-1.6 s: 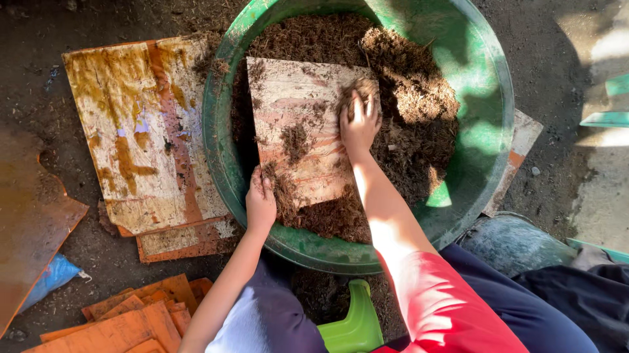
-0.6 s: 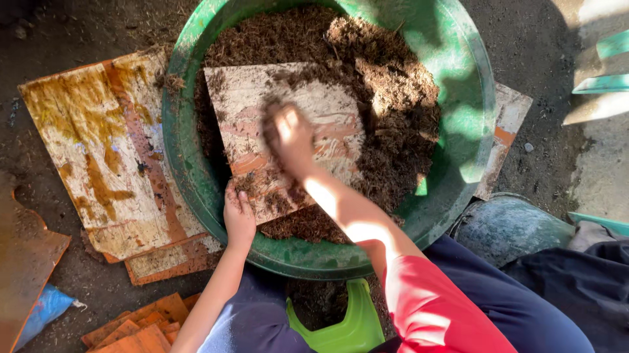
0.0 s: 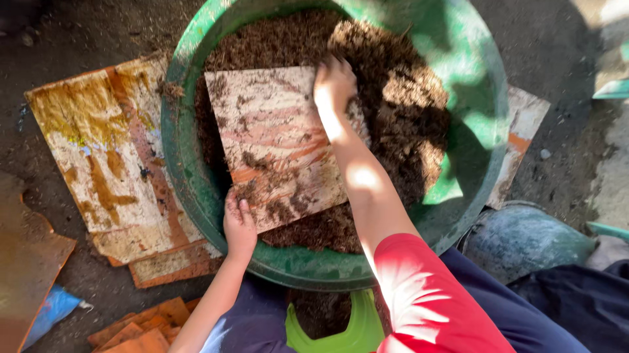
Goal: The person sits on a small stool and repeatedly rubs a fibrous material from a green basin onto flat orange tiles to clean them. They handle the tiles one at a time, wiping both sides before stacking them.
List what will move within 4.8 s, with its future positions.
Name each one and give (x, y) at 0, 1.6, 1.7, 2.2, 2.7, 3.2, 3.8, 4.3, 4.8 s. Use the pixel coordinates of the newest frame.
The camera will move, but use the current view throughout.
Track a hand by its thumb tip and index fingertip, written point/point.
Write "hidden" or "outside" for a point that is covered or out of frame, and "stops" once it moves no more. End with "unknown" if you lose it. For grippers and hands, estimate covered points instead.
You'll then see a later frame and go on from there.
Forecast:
orange tile with a whitish, orange-streaked back: (285, 145) (283, 130) (279, 129) (249, 146) (248, 154) (256, 136) (329, 91) (255, 113) (264, 114)
handful of brown fibrous material: (329, 69) (333, 157) (292, 161) (346, 124) (298, 91) (359, 155) hidden hidden (371, 164)
left hand: (243, 200)/(233, 187) (244, 181)/(235, 170) (231, 190)/(223, 179) (201, 208)/(185, 199) (203, 213)/(188, 204) (195, 157)/(191, 151) (267, 103)/(303, 88) (191, 164)/(161, 133) (252, 176)/(232, 168)
right hand: (317, 61)/(320, 51) (327, 157)/(330, 142) (286, 163)/(283, 152) (327, 125)/(340, 112) (304, 100)/(295, 67) (341, 171)/(349, 146) (330, 202)/(340, 156) (339, 198)/(341, 160) (355, 189)/(356, 159)

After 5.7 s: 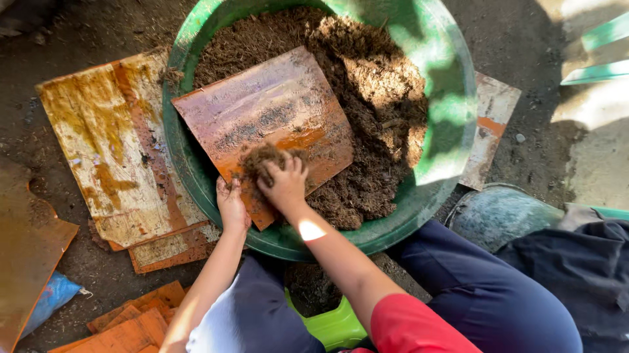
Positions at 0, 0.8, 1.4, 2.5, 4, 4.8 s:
orange tile with a whitish, orange-streaked back: (267, 132) (261, 135) (262, 136) (274, 131) (278, 139) (272, 144)
handful of brown fibrous material: (263, 162) (259, 184) (300, 165) (285, 195) (278, 153) (309, 68)
left hand: (235, 177)/(220, 169) (234, 188)/(219, 182) (233, 185)/(217, 182) (246, 178)/(231, 164) (250, 183)/(234, 178) (254, 185)/(235, 176)
right hand: (257, 181)/(264, 163) (266, 205)/(265, 190) (306, 177)/(294, 164) (285, 209)/(285, 192) (274, 161)/(273, 148) (296, 65)/(301, 77)

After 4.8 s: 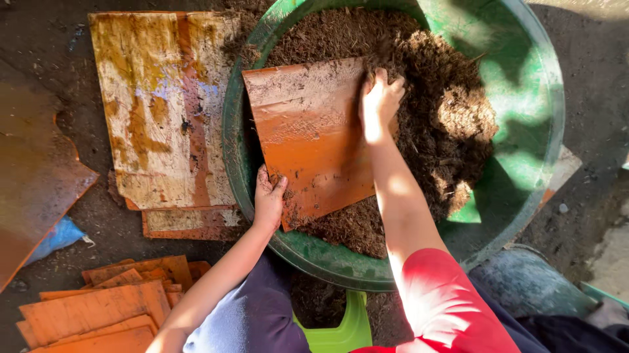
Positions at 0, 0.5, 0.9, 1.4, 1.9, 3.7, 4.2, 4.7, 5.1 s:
orange tile with a whitish, orange-streaked back: (314, 140) (314, 144) (323, 142) (314, 139) (325, 135) (312, 135) (356, 135) (347, 139) (343, 132)
handful of brown fibrous material: (379, 75) (347, 51) (275, 76) (399, 76) (290, 130) (349, 81) (476, 48) (471, 82) (425, 136)
left hand: (285, 178)/(267, 162) (283, 182)/(262, 165) (283, 179)/(263, 164) (276, 180)/(255, 168) (276, 167)/(270, 157) (258, 110)/(245, 99) (288, 125)/(287, 109) (271, 137)/(268, 124) (266, 133)/(266, 123)
right hand: (369, 68)/(367, 81) (343, 55)/(339, 43) (280, 87)/(271, 69) (390, 90)/(395, 75) (285, 139)/(283, 128) (353, 84)/(361, 65) (450, 37)/(463, 32) (466, 55)/(467, 55) (452, 113)/(442, 108)

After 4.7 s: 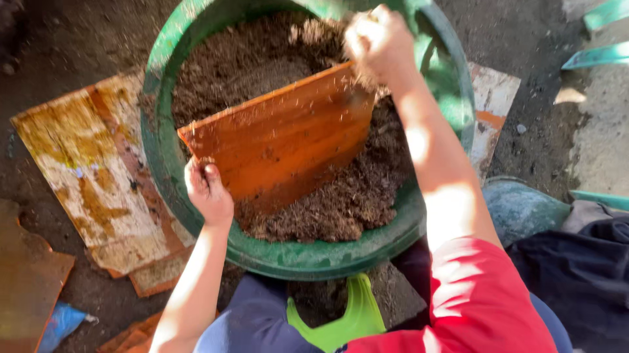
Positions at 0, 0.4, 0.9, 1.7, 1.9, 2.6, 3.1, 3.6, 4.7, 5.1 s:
orange tile with a whitish, orange-streaked back: (282, 142) (278, 136) (253, 136) (257, 140) (254, 142) (256, 137) (261, 136) (265, 129) (233, 140) (219, 153)
handful of brown fibrous material: (366, 49) (362, 111) (380, 99) (411, 80) (381, 99) (280, 162) (257, 76) (256, 197) (289, 138) (304, 92)
left hand: (209, 167)/(203, 156) (205, 164)/(202, 156) (181, 137)/(168, 134) (226, 192)/(213, 181) (222, 195)/(210, 183) (222, 190)/(211, 179) (217, 189)/(212, 178) (206, 192)/(219, 178) (203, 198)/(191, 188) (186, 220)/(182, 225)
right hand: (348, 27)/(352, 27) (375, 81)/(368, 79) (351, 120)/(373, 74) (395, 111)/(428, 65) (371, 149)/(388, 113) (286, 160)/(296, 126) (251, 82)/(253, 68) (261, 202)/(248, 198) (290, 141)/(296, 128) (297, 100)/(298, 86)

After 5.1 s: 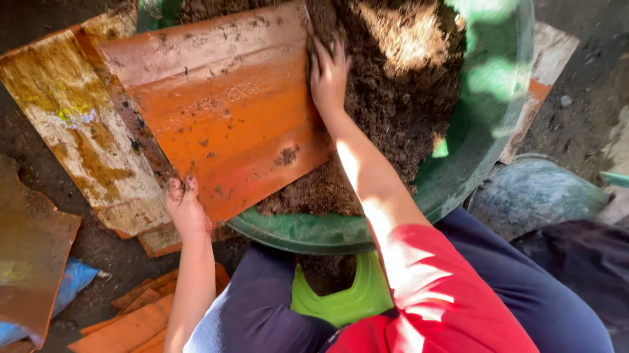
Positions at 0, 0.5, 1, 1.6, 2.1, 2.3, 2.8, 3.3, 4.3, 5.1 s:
orange tile with a whitish, orange-streaked back: (224, 110) (225, 105) (226, 100) (236, 88) (248, 76) (236, 33) (28, 249) (182, 193) outside outside
whitish tile with yellow-brown stains and an orange stripe: (84, 132) (84, 132) (84, 132) (84, 132) (84, 132) (84, 132) (84, 132) (84, 132) (84, 132) (104, 126)
handful of brown fibrous material: (322, 41) (234, 87) (333, 86) (296, 118) hidden hidden hidden hidden hidden hidden
left hand: (191, 181)/(188, 187) (189, 174)/(187, 175) (185, 163)/(183, 165) (190, 141)/(184, 140) (191, 82)/(184, 80) (167, 8)/(155, 18) outside (36, 42)/(60, 18) outside (177, 178)/(182, 165)
right hand: (313, 51)/(316, 33) (230, 109)/(224, 86) (324, 95)/(325, 76) (294, 134)/(292, 110) (358, 53)/(353, 15) (375, 21)/outside (368, 29)/outside (394, 35)/outside (394, 18)/outside (279, 165)/(263, 132)

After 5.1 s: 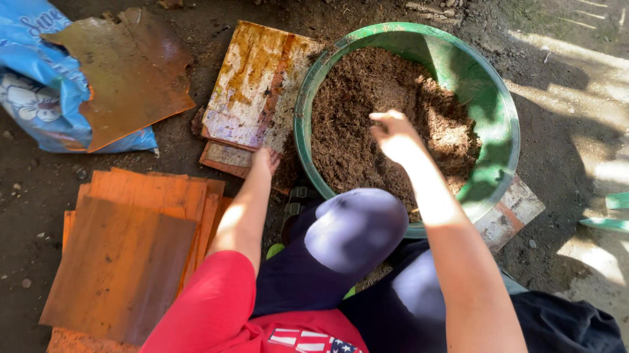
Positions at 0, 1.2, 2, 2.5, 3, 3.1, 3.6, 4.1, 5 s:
whitish tile with yellow-brown stains and an orange stripe: (258, 86) (257, 83) hidden hidden (387, 117) (375, 122) (384, 136) (384, 137) (353, 125)
handful of brown fibrous material: hidden hidden hidden hidden hidden hidden hidden (359, 192) (420, 196)
right hand: (371, 132)/(369, 117) (301, 113)/(298, 106) (444, 97)/(441, 85) (511, 147)/(516, 145) (463, 168)/(460, 167) (432, 186)/(431, 183) (333, 205)/(349, 182) (335, 208)/(348, 187) (405, 187)/(408, 177)

